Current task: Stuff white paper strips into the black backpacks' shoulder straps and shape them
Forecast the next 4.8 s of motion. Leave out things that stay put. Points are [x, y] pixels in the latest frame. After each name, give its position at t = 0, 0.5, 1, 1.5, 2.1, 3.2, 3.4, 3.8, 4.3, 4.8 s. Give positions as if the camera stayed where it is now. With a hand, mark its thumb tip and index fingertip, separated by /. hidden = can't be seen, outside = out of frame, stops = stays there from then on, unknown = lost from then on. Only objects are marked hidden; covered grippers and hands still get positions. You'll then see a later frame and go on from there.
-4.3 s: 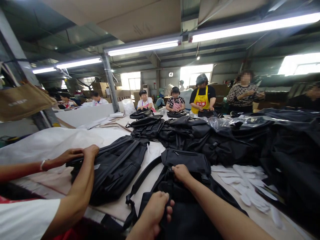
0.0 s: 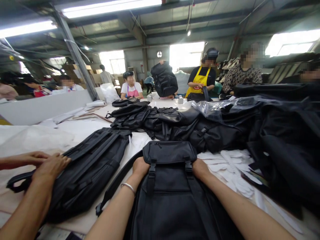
black backpack: [170, 197] [171, 199] [178, 221] [175, 231] outside [177, 216] [182, 215] [184, 219] [182, 220] [177, 216]
left hand: [151, 161]/[149, 163] [148, 160]/[148, 162] [144, 163]/[141, 163] [139, 212]/[140, 194] outside outside outside outside outside outside
right hand: [191, 163]/[190, 165] [191, 163]/[191, 164] [194, 167]/[192, 163] [206, 196]/[203, 182] outside outside outside outside outside outside

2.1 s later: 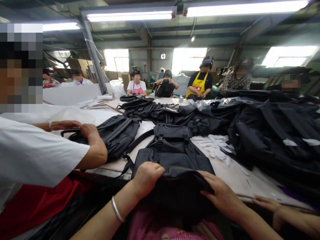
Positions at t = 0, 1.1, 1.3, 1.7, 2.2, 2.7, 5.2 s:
black backpack: [173, 163] [176, 154] [178, 153] [179, 153] [178, 154] [176, 156] [168, 116]
left hand: [160, 173]/[164, 173] [150, 169]/[160, 167] [151, 168]/[160, 166] [154, 164]/[159, 163] [164, 183]/[170, 170] [179, 189]/[187, 180] [173, 97]/[180, 84]
right hand: [202, 190]/[195, 174] [207, 180]/[196, 175] [214, 181]/[201, 172] [216, 177]/[204, 172] [215, 183]/[203, 177] [203, 169]/[196, 153] unknown

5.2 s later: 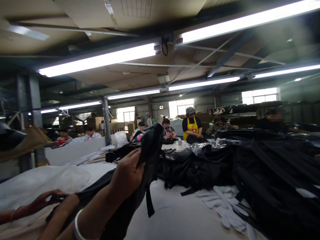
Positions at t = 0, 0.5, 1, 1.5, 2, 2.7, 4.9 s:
black backpack: [140, 183] [158, 224] [161, 230] [165, 234] outside outside [169, 239]
left hand: [145, 164]/[150, 152] [103, 203]/[112, 200] [93, 186]/[101, 190] [101, 189]/[100, 194] outside outside [134, 209]/[144, 211]

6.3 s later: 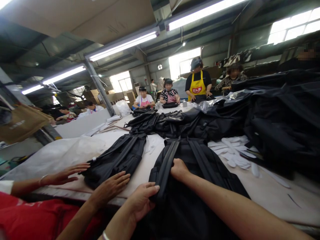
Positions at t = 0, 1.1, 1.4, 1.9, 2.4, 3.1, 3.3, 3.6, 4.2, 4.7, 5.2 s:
left hand: [161, 187]/[162, 187] [160, 185]/[163, 184] [161, 186]/[165, 186] [165, 177]/[170, 187] [164, 179]/[167, 188] [155, 177]/[167, 191] [156, 181]/[165, 195] [156, 181]/[164, 195] [152, 180]/[162, 189] [159, 197]/[159, 185] [146, 175]/[148, 176]
right hand: [168, 169]/[167, 166] [174, 174]/[169, 165] [166, 189]/[158, 173] [166, 186]/[164, 179] [173, 186]/[165, 174] [168, 168]/[162, 165] [168, 167]/[163, 165] [170, 166]/[164, 160] [164, 182]/[166, 186] [165, 180]/[165, 185] [165, 183]/[164, 187]

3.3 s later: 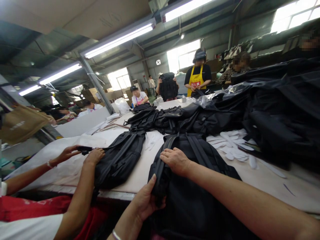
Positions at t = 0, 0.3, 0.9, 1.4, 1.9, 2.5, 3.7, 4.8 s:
left hand: [154, 175]/[163, 188] [154, 175]/[162, 188] [150, 174]/[160, 182] [157, 190]/[157, 179] [144, 169]/[146, 171] [154, 202]/[154, 203] [152, 189]/[152, 192] [155, 188]/[158, 188]
right hand: [165, 162]/[161, 160] [167, 160]/[162, 155] [162, 176]/[164, 179] [163, 174]/[164, 179] [163, 177]/[163, 181] [166, 185]/[165, 178] [167, 171]/[170, 160] [160, 171]/[154, 167]

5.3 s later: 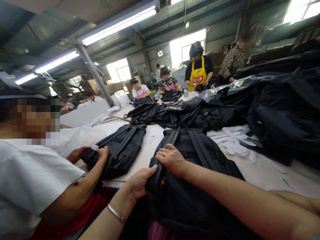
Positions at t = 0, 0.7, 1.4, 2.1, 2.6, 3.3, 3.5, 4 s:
left hand: [157, 166]/[162, 173] [158, 167]/[158, 176] [159, 170]/[160, 177] [158, 170]/[161, 178] [157, 170]/[162, 178] [159, 173]/[161, 179] [160, 174]/[163, 181] [159, 170]/[162, 178]
right hand: [160, 162]/[157, 160] [170, 184]/[165, 182] [166, 186]/[166, 183] [164, 196]/[166, 190] [162, 200]/[165, 189] [171, 183]/[163, 183] [172, 189]/[162, 187] [168, 176]/[167, 185]

